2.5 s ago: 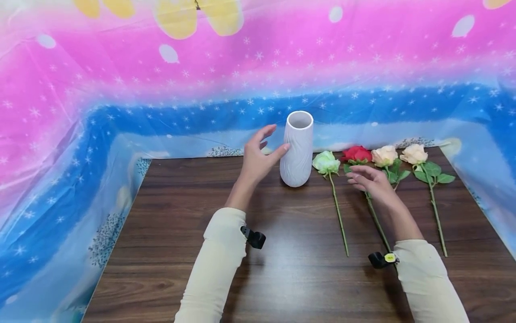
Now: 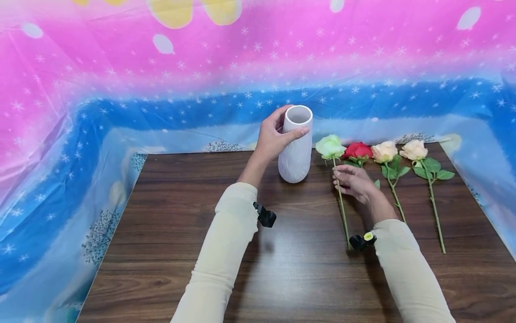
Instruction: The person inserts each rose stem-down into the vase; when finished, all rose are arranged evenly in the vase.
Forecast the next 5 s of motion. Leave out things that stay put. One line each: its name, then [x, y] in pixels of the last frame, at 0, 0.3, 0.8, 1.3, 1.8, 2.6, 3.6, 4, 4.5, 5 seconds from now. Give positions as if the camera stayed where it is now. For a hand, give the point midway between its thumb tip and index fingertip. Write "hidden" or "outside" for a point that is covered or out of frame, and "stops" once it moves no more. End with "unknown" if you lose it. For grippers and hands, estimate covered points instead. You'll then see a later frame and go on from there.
pale green rose: [335, 165] [337, 157] [343, 145] [357, 126] [372, 104] [402, 67] [412, 42] [393, 47] [372, 52] [353, 60]
right hand: [325, 170] [326, 163] [331, 151] [339, 133] [354, 112] [378, 76] [386, 51] [369, 56] [348, 63] [331, 72]

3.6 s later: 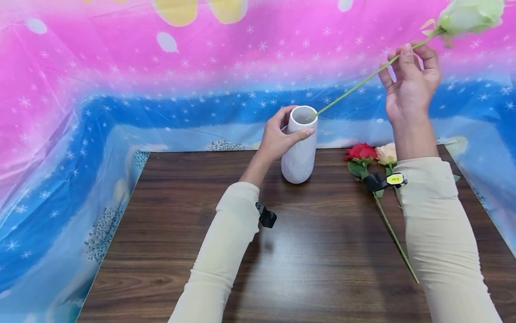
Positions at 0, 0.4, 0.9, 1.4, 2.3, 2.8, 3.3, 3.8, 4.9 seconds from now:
pale green rose: [422, 43] [403, 47] [382, 53] [361, 60] [324, 79] [311, 87] [307, 101] [296, 112] [296, 112]
right hand: [395, 52] [378, 56] [356, 64] [338, 72] [309, 94] [301, 100] [298, 104] [305, 113] [347, 146]

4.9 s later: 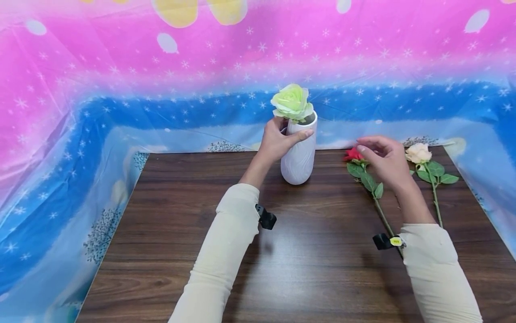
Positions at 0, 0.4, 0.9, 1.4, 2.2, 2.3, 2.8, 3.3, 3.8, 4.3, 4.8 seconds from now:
red rose: [369, 183] [369, 183] [369, 183] [370, 182] [367, 182] [366, 181] [364, 180] [363, 170] [359, 160] [362, 149] [366, 131]
right hand: [347, 146] [363, 163] [361, 178] [362, 183] [360, 188] [359, 189] [358, 189] [356, 177] [353, 166] [357, 157] [362, 144]

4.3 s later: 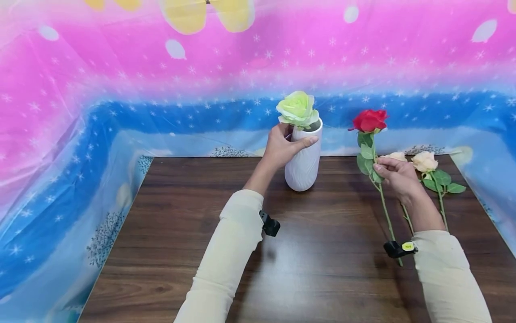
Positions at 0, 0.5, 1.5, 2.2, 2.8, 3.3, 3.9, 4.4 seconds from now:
red rose: [375, 159] [382, 145] [403, 120] [421, 102] [441, 90] [456, 87] [477, 72] [474, 56]
right hand: [362, 163] [368, 151] [387, 126] [405, 106] [424, 91] [444, 88] [468, 71] [459, 59]

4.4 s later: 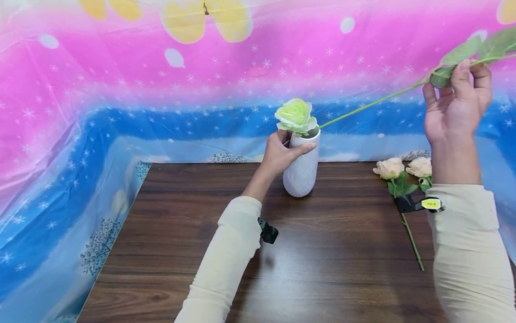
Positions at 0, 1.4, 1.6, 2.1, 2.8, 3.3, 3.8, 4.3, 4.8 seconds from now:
red rose: [466, 65] [389, 61] [380, 64] [359, 71] [344, 78] [328, 93] [321, 105] [323, 109] [323, 109]
right hand: [451, 68] [370, 68] [362, 70] [337, 82] [324, 91] [309, 109] [303, 122] [312, 121] [328, 132]

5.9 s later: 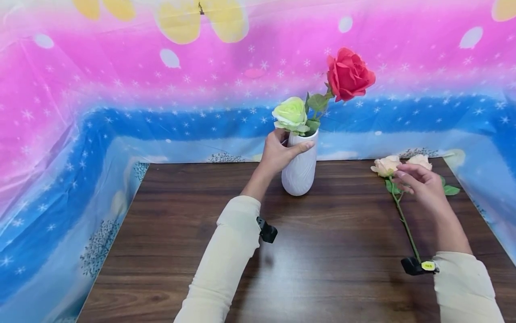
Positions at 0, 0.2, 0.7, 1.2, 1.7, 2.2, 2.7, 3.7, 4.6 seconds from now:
right hand: [385, 170] [393, 179] [388, 195] [385, 200] [387, 203] unknown

